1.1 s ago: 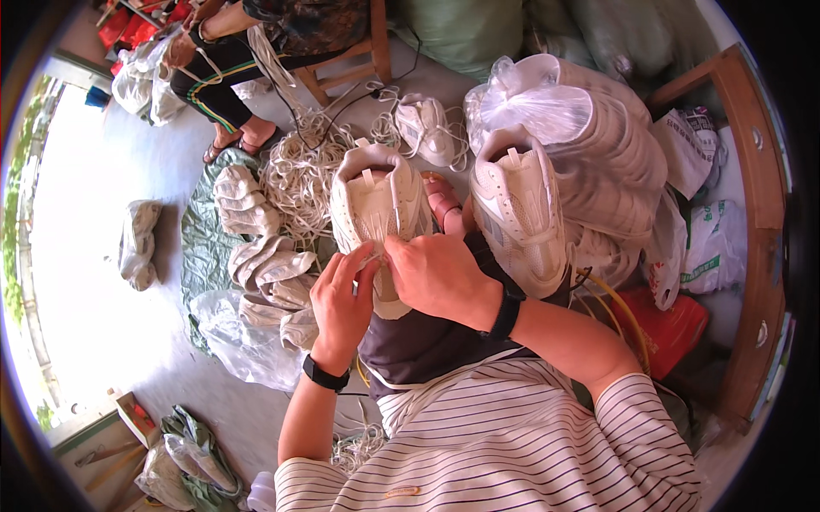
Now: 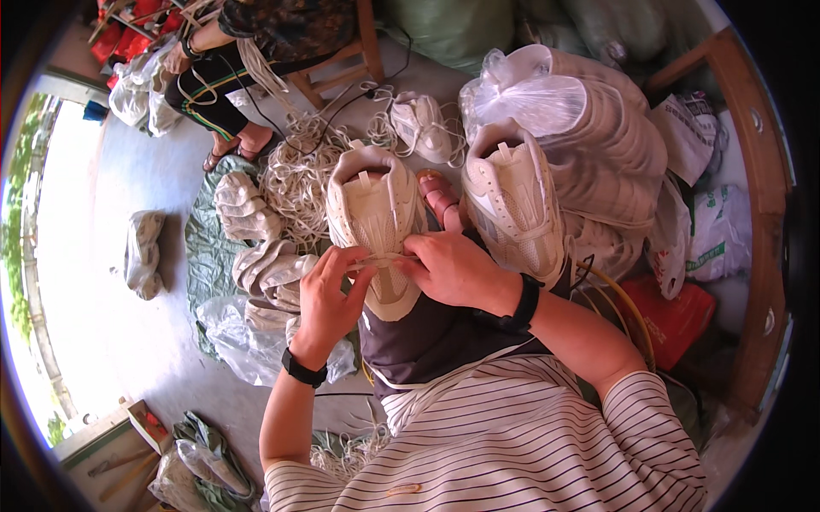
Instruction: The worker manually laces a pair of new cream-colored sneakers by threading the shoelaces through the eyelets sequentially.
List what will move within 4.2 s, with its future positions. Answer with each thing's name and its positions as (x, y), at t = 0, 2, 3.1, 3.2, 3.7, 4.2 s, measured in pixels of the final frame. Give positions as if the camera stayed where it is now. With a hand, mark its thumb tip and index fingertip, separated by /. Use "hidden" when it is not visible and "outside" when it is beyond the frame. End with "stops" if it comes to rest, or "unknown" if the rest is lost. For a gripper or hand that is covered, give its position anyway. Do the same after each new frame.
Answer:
cream sneaker: (377, 225) (401, 233) (410, 287) (410, 287) (392, 285) (385, 293)
flat cream shoelace: (382, 260) (256, 317) (232, 303) (222, 310) (221, 312) (216, 326)
left hand: (370, 263)/(367, 254) (95, 390)/(96, 385) (76, 402)/(65, 385) (72, 400)/(62, 387) (83, 415)/(76, 400) (87, 442)/(73, 427)
right hand: (402, 261)/(420, 258) (435, 259)/(446, 263) (426, 274)/(444, 254) (368, 258)/(360, 221) (361, 296)/(357, 291) (355, 311)/(349, 304)

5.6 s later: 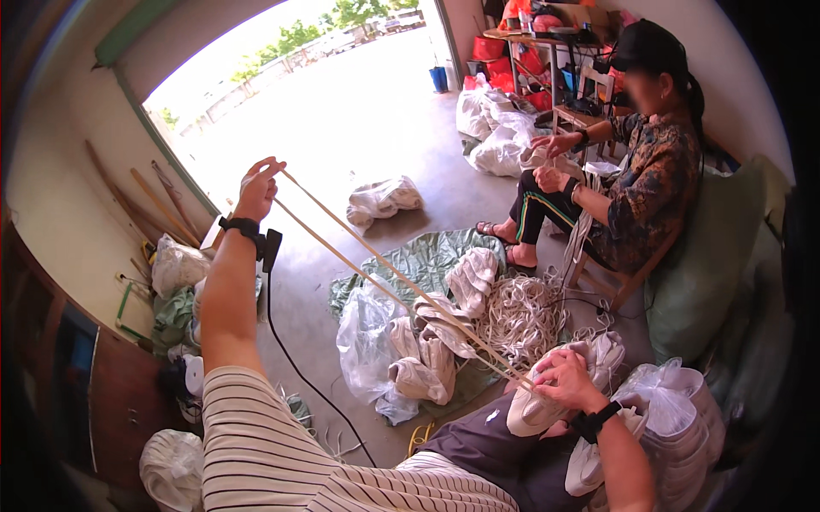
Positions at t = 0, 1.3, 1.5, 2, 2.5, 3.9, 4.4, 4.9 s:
flat cream shoelace: (410, 289) (413, 304) (415, 305) (462, 328) (559, 375) (580, 407) (589, 409) (644, 447)
left hand: (282, 160)/(277, 153) (260, 180)/(273, 171) (262, 175)/(277, 169) (266, 182)/(275, 177) (283, 200)/(289, 193) unknown
right hand: (542, 390)/(540, 383) (544, 377)/(543, 369) (545, 374)/(550, 364) (537, 420)/(548, 419) (669, 433)/(658, 433) unknown

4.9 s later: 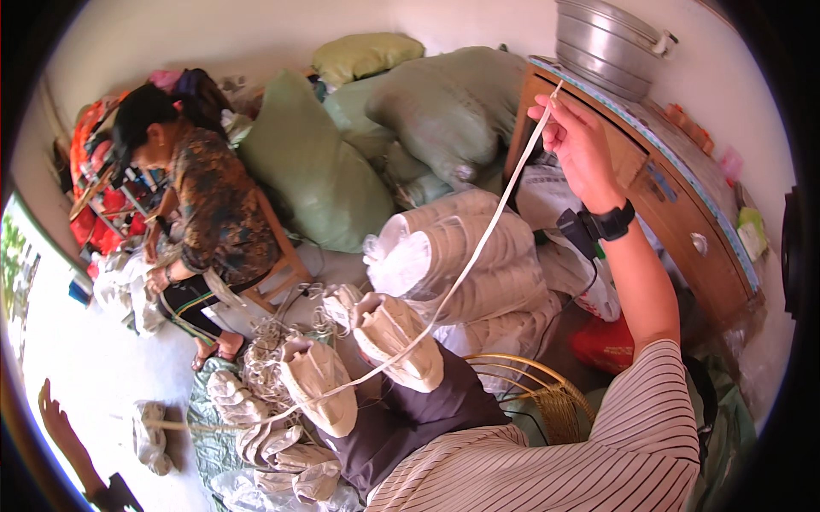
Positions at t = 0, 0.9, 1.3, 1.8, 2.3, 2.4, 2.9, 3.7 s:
flat cream shoelace: (346, 387) outside (271, 510) (258, 489) (254, 474) (254, 472) (249, 465) (256, 453)
left hand: (54, 388)/(51, 370) (221, 480)/(215, 458) (218, 460)/(208, 435) (205, 438)/(206, 421) (201, 422)/(207, 409) (198, 418)/(207, 407) (192, 410)/(207, 404) (200, 403)/(214, 400)
right hand: (558, 102)/(540, 100) (236, 454)/(229, 440) (233, 452)/(225, 435) (227, 442)/(218, 421) (224, 428)/(216, 411) (224, 426)/(217, 409) (221, 423)/(217, 407) (227, 419)/(227, 401)

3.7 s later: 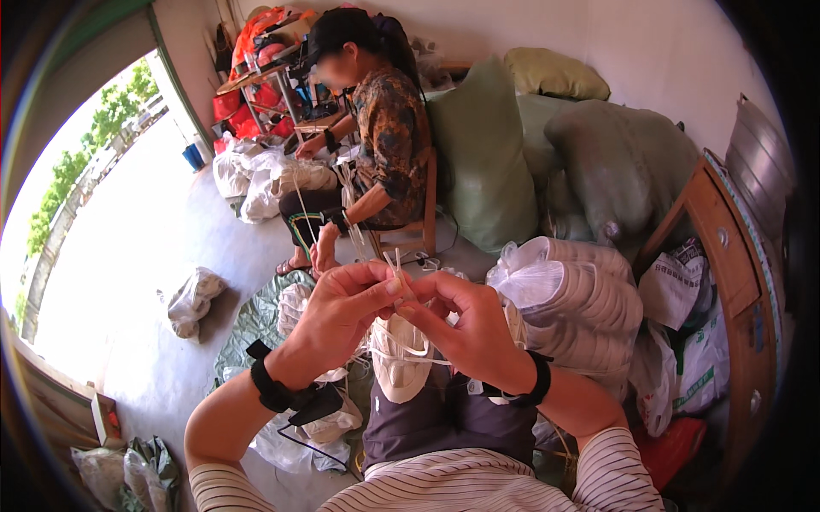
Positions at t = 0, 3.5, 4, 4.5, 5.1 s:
flat cream shoelace: (415, 352) hidden hidden (379, 311) (507, 468)
right hand: (408, 306)/(409, 291) (405, 397)/(428, 358) (399, 388)/(426, 351) (408, 379)/(435, 342) (422, 372)/(448, 337)

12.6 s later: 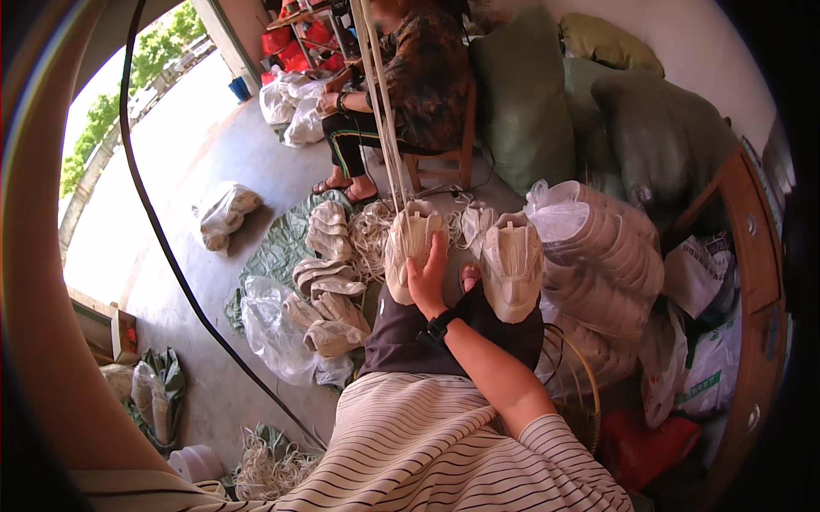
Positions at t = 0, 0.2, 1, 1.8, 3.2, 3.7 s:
cream sneaker: (414, 251) (416, 260) (419, 286) (417, 285) (409, 266) (405, 265)
flat cream shoelace: hidden (370, 54) outside outside hidden hidden
right hand: (412, 256)/(440, 232) (414, 263)/(444, 239) (419, 292)/(451, 263) (416, 289)/(449, 263) (409, 271)/(435, 245) (436, 270)/(449, 237)

